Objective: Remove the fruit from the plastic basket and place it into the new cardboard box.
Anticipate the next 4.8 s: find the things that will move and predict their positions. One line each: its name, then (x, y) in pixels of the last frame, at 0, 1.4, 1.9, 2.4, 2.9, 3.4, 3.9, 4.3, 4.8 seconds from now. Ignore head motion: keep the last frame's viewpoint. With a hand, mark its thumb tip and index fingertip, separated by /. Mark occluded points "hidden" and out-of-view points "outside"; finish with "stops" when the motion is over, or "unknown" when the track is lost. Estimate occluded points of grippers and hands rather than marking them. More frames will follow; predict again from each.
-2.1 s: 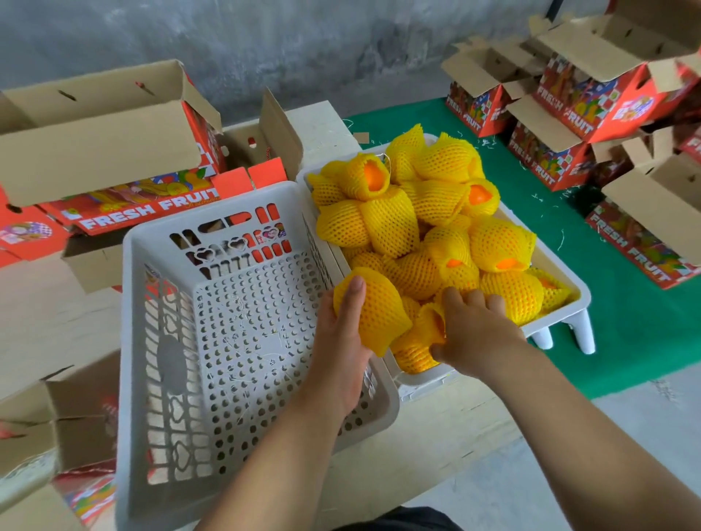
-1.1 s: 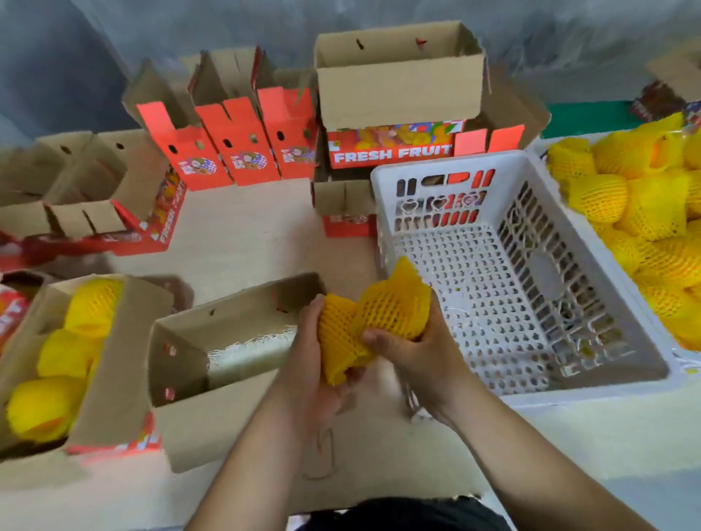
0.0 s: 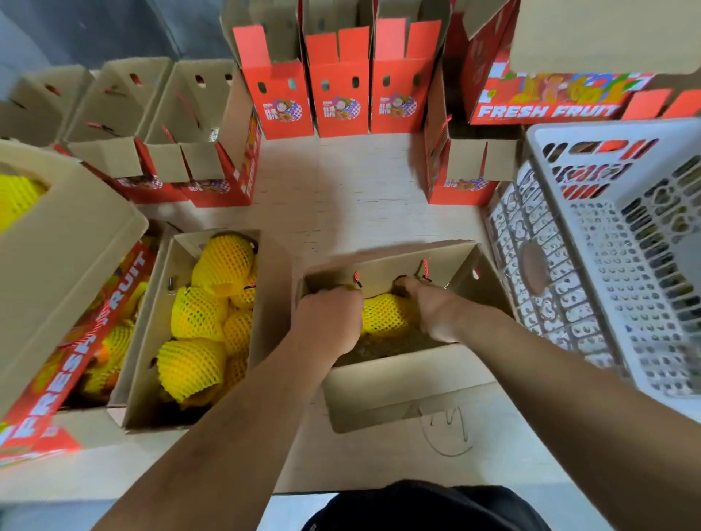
fruit in yellow foam net: (344, 307) hidden hidden hidden (335, 320) stops
fruit in yellow foam net: outside outside outside outside outside (499, 295) (387, 315) (391, 308) (392, 326)
fruit in yellow foam net: hidden hidden hidden outside outside (548, 282) (421, 302) (426, 302) (431, 303)
left hand: (353, 313)/(356, 308) outside outside outside outside (496, 279)/(473, 259) (399, 338)/(379, 305) (407, 336)/(379, 268) (332, 284)/(348, 273)
right hand: (418, 316)/(395, 289) outside outside outside outside (542, 279)/(536, 245) (435, 304)/(403, 286) (388, 329)/(376, 295) (340, 342)/(334, 330)

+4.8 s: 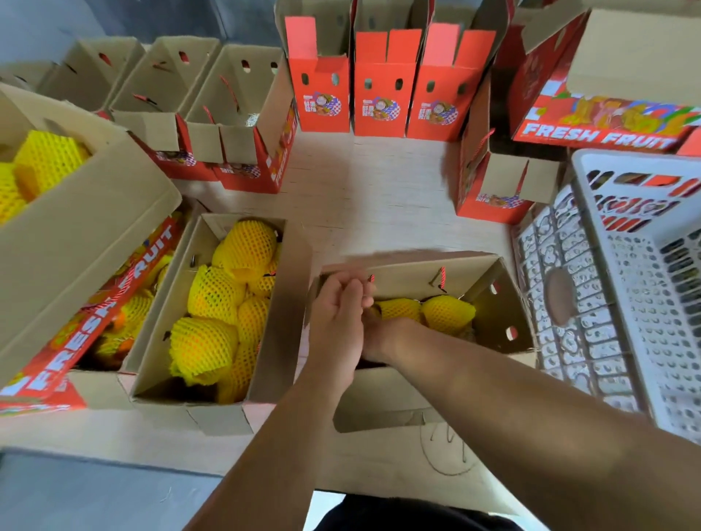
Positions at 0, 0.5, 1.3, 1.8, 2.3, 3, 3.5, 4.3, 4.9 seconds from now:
fruit in yellow foam net: (383, 335) (359, 353) stops
fruit in yellow foam net: hidden hidden outside outside outside outside (402, 308) (360, 329) hidden
fruit in yellow foam net: outside outside outside outside outside outside (515, 304) (475, 286) (472, 305)
left hand: (353, 284)/(371, 275) (585, 307)/(600, 301) outside outside outside outside (415, 330)/(402, 283) (474, 328)/(451, 278) (442, 314)/(446, 309)
right hand: (351, 342)/(346, 330) (598, 316)/(577, 289) outside outside outside outside (495, 329)/(515, 292) (478, 287)/(463, 311) (466, 296)/(465, 292)

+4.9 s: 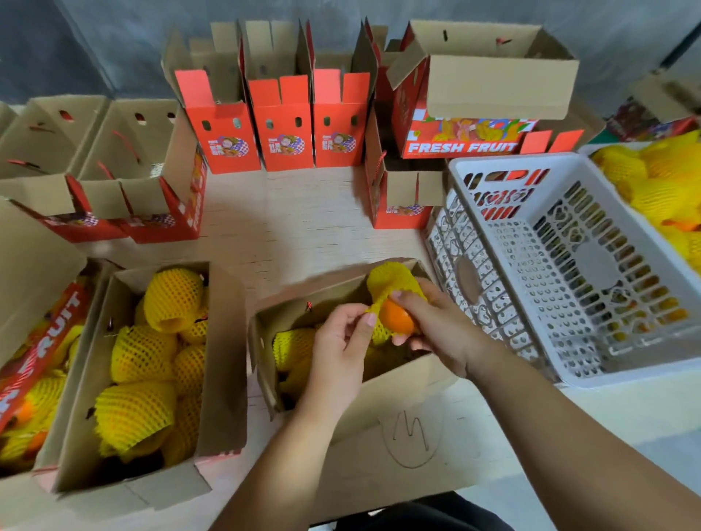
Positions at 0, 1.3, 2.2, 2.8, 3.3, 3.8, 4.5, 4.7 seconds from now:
fruit in yellow foam net: outside outside outside outside outside outside (448, 300) (341, 320)
fruit in yellow foam net: outside outside outside outside outside outside (527, 283) (403, 312)
left hand: (372, 316)/(374, 311) (389, 348)/(382, 351) outside outside outside outside/(691, 229) (452, 288)/(457, 276) (344, 305)/(341, 306)
right hand: (387, 295)/(388, 292) (389, 352)/(382, 345) outside outside outside outside (532, 298)/(515, 261) (394, 315)/(394, 297)

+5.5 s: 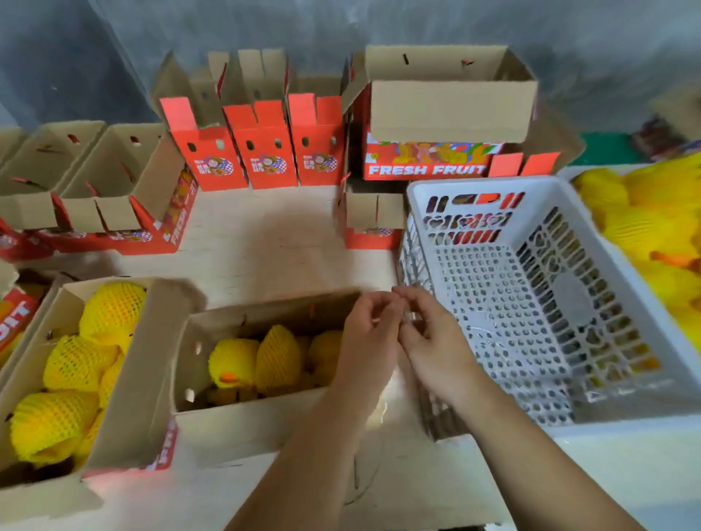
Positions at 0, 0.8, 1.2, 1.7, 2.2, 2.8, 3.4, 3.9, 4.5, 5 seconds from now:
fruit in yellow foam net: hidden outside outside outside (655, 293) (263, 342) (251, 357) (238, 375) hidden hidden
fruit in yellow foam net: outside outside outside outside outside (314, 326) (310, 349) (299, 348) (319, 344) (336, 340)
left hand: (396, 306)/(400, 300) outside outside outside/(683, 284) (693, 280)/(609, 274) (286, 332)/(265, 318) (267, 374)/(245, 340) (236, 381)/(247, 363) (384, 307)/(379, 301) outside/(698, 276)
right hand: (400, 315)/(389, 291) outside outside outside outside/(684, 248) (313, 318)/(305, 302) (310, 348)/(325, 314) (309, 355)/(306, 353) (384, 323)/(375, 308) outside

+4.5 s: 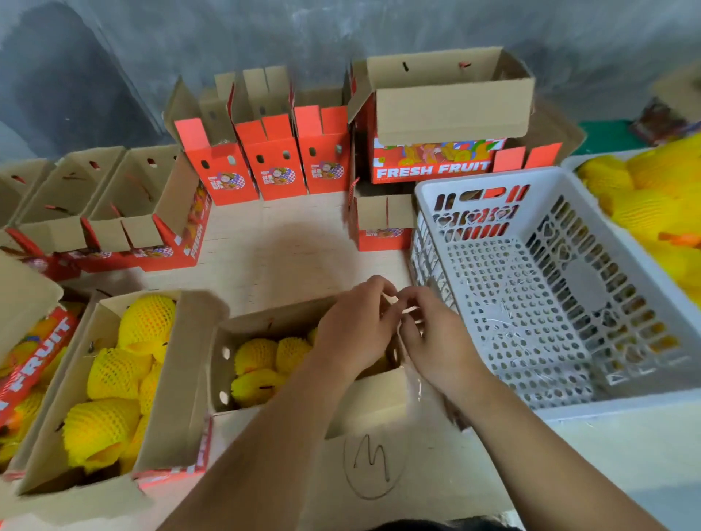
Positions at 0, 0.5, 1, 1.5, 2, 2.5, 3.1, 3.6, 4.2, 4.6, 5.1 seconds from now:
fruit in yellow foam net: (343, 341) (359, 337) (359, 337) (359, 337) (359, 337) hidden hidden hidden hidden hidden hidden
fruit in yellow foam net: (673, 171) (673, 171) (669, 167) (671, 208) (597, 283) (293, 342) (325, 347) (294, 351) stops
fruit in yellow foam net: (644, 212) (644, 212) (644, 212) outside (656, 279) (348, 334) (348, 355) (330, 339) stops
left hand: (405, 300)/(399, 295) outside (679, 238)/(678, 209) (693, 233)/(666, 192) (613, 258)/(569, 265) (293, 322)/(284, 317) (337, 381)/(326, 351) (287, 350)/(300, 335) (569, 263)/(565, 256) outside outside
right hand: (406, 315)/(396, 302) outside (655, 188)/(675, 160) outside (677, 261)/(653, 236) (346, 325)/(332, 309) (350, 369)/(348, 371) (354, 366)/(349, 340) (560, 287)/(545, 268) outside outside

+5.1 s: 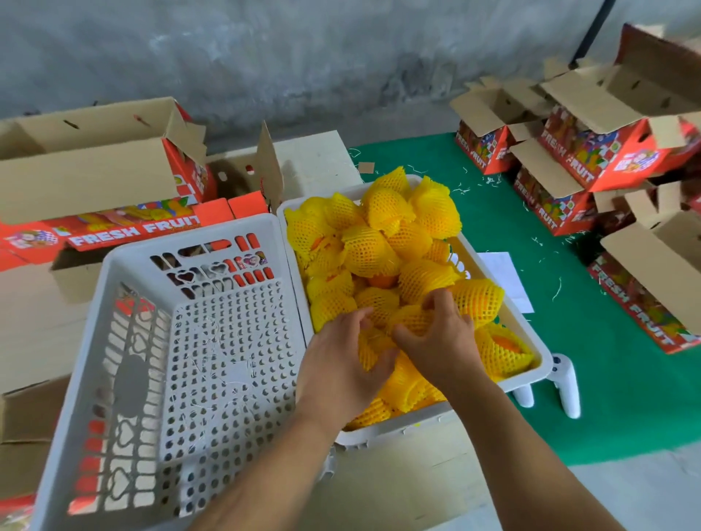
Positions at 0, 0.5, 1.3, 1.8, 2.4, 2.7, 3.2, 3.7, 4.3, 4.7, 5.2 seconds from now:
fruit in yellow foam net: (412, 324) (362, 320) (180, 361) outside outside stops
fruit in yellow foam net: (427, 279) (419, 279) (191, 393) outside outside outside hidden hidden hidden hidden hidden
fruit in yellow foam net: (475, 301) (475, 301) (475, 301) (475, 301) (475, 301) (475, 301) (475, 301) (460, 301) (469, 317) (477, 319) (192, 393)
left hand: (402, 348)/(375, 305) (375, 325)/(340, 290) (100, 348)/(156, 328) outside outside outside (227, 360)/(248, 354) (386, 372)/(391, 353) (377, 372)/(387, 360) (381, 367)/(384, 353) (161, 408)/(174, 371)
right hand: (393, 328)/(417, 310) (409, 301)/(425, 258) (198, 350)/(205, 352) outside outside outside (242, 366)/(234, 342) (455, 319)/(458, 283) (472, 336)/(482, 292) (452, 330)/(498, 310) (199, 385)/(240, 341)

